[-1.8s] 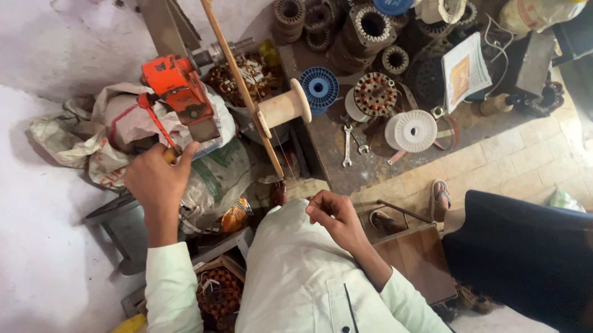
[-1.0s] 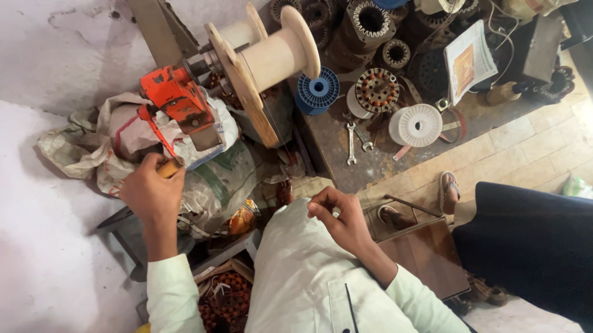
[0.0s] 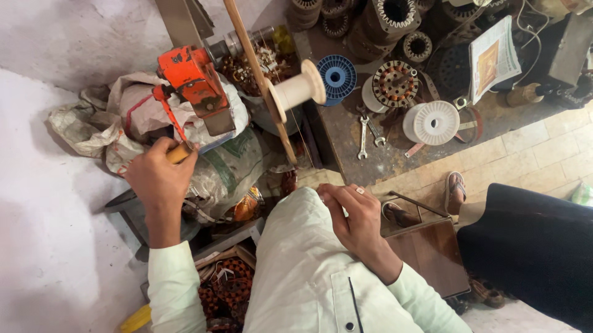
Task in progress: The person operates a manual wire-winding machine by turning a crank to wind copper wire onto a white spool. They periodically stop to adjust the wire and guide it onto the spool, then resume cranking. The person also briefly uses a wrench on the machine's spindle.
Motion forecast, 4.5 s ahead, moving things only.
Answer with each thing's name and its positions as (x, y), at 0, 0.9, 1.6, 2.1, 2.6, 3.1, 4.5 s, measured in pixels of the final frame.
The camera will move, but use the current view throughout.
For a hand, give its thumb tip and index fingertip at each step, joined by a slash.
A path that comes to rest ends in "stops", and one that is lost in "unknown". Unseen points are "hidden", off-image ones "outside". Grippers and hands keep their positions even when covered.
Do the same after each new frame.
orange crank with wooden handle: (179, 153) (164, 154) (142, 141) (111, 110) (95, 69) (102, 55) (145, 93)
wooden winding arm with white spools: (258, 69) (260, 73) (258, 78) (252, 66) (255, 77) (248, 71) (261, 94)
copper wire: (300, 134) (293, 110) (271, 73) (270, 65) (269, 64) (268, 68) (270, 70)
left hand: (197, 144)/(176, 147) (157, 149)/(160, 143) (129, 121)/(132, 131) (107, 119)/(101, 104) (111, 78)/(95, 68) (115, 67)/(117, 61) (172, 89)/(160, 89)

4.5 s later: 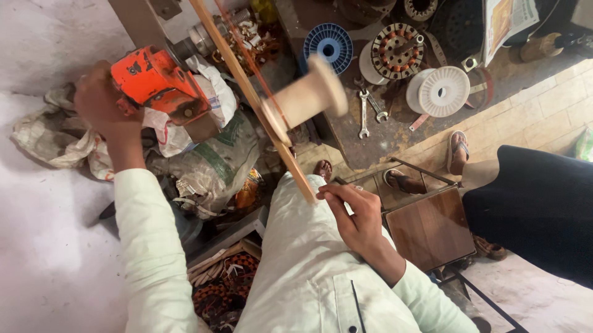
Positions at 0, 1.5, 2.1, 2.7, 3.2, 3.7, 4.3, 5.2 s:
orange crank with wooden handle: (104, 91) (141, 178) (105, 165) (69, 153) (37, 118) (28, 75) (65, 55) (96, 91)
wooden winding arm with white spools: (241, 79) (235, 65) (210, 104) (232, 74) (169, 24) (176, 30) (231, 65) (232, 59)
copper wire: (248, 57) (244, 47) (237, 86) (242, 44) (231, 23) (234, 31) (248, 45) (246, 35)
left hand: (135, 82)/(120, 84) (136, 157)/(136, 181) (157, 140)/(155, 147) (66, 160)/(56, 155) (65, 122)/(42, 129) (50, 92)/(33, 91) (80, 64)/(57, 64) (116, 84)/(110, 89)
right hand: (329, 194)/(324, 188) (327, 195)/(322, 190) (314, 200)/(310, 191) (330, 200)/(324, 192) (331, 198)/(325, 189) (332, 197)/(326, 188) (331, 195)/(327, 186) (335, 192)/(331, 182)

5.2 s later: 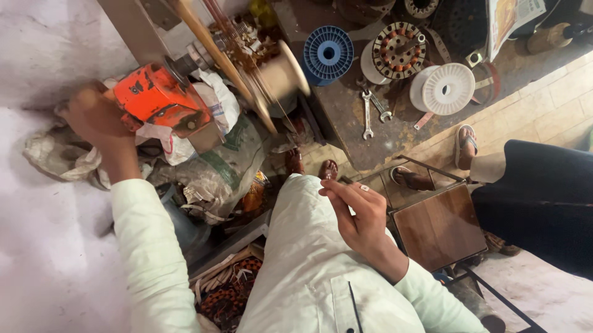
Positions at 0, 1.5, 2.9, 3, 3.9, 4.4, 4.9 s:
orange crank with wooden handle: (97, 104) (164, 166) (112, 180) (107, 179) (38, 83) (90, 73) (105, 88)
wooden winding arm with white spools: (227, 65) (239, 81) (210, 34) (223, 58) (223, 76) (224, 85) (225, 81)
copper wire: (233, 42) (245, 56) (219, 20) (239, 45) (239, 50) (236, 56) (236, 54)
left hand: (117, 96)/(110, 101) (190, 162)/(168, 168) outside/(36, 190) outside/(27, 183) outside/(4, 64) (27, 26)/(52, 42) (113, 73)/(116, 83)

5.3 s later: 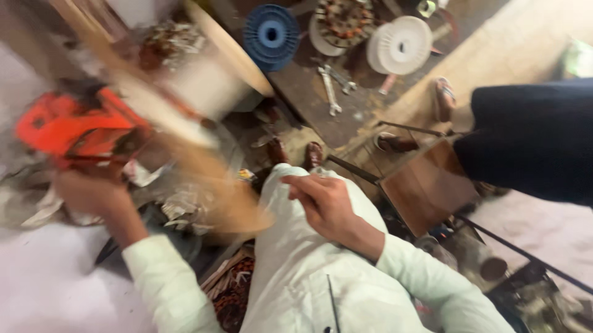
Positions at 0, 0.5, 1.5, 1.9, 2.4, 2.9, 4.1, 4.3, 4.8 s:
orange crank with wooden handle: (93, 174) (112, 200) (66, 222) (35, 217) outside hidden (72, 142) (80, 142) (117, 155)
wooden winding arm with white spools: (153, 106) (141, 40) (147, 82) (168, 91) (163, 87) hidden (142, 34) (171, 70) (176, 71)
copper wire: (158, 83) (157, 77) (157, 63) (170, 62) (174, 72) (178, 80) (146, 25) (176, 51) (183, 54)
left hand: (98, 160)/(78, 161) (81, 197)/(92, 194) outside outside outside unknown
right hand: (303, 194)/(286, 181) (301, 197)/(283, 180) (304, 192)/(287, 178) (307, 190)/(291, 177) (300, 187)/(287, 178) (297, 185)/(287, 177) (300, 182)/(291, 174) stops

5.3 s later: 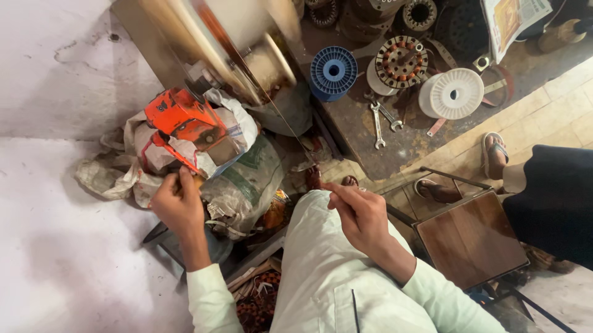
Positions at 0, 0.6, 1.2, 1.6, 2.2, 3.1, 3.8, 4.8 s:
orange crank with wooden handle: (193, 179) (161, 195) (96, 161) (76, 124) (97, 97) (166, 147) (153, 206) (97, 159)
wooden winding arm with white spools: (213, 51) (222, 65) (230, 84) (218, 68) (218, 66) (244, 96) (229, 76) (245, 94)
copper wire: (222, 39) (232, 52) (238, 65) (234, 56) (229, 54) (252, 75) (240, 64) (252, 77)
left hand: (184, 168)/(190, 179) (114, 187)/(129, 197) (9, 157)/(53, 162) (20, 114)/(40, 109) (42, 70)/(72, 85) (165, 140)/(161, 130) (105, 216)/(79, 215) (13, 147)/(58, 174)

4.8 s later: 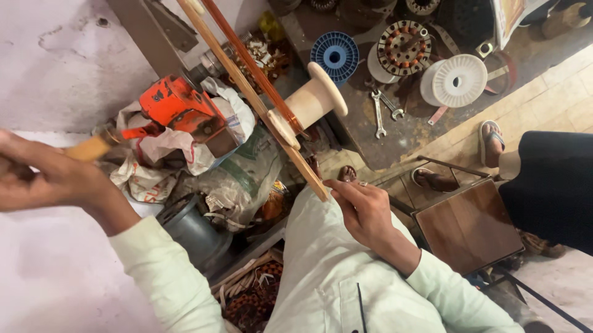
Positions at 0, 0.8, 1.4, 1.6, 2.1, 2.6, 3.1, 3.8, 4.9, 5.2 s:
orange crank with wooden handle: (89, 149) (127, 192) stops
wooden winding arm with white spools: (243, 83) (206, 50) (231, 62) (246, 63) (251, 89) (254, 90) (232, 73) (239, 89) (235, 91) (233, 84)
copper wire: (250, 65) (213, 28) (237, 36) (251, 39) (246, 50) (253, 60) (239, 50) (245, 62) (244, 72) (248, 75)
left hand: outside/(47, 165) (146, 151)/(155, 157) (333, 173)/(346, 175) (347, 183)/(357, 186) (331, 183)/(319, 154) (309, 162)/(325, 140) (272, 151)/(280, 127) (326, 194)/(339, 206) (291, 139)/(270, 129) (283, 137)/(276, 128)
right hand: (336, 192)/(328, 182) (353, 210)/(343, 198) (393, 209)/(388, 181) (360, 164)/(347, 145) (364, 202)/(361, 206) (374, 209)/(372, 213) (386, 237)/(386, 244) (351, 168)/(332, 160) (321, 147)/(325, 134) (319, 149)/(317, 134)

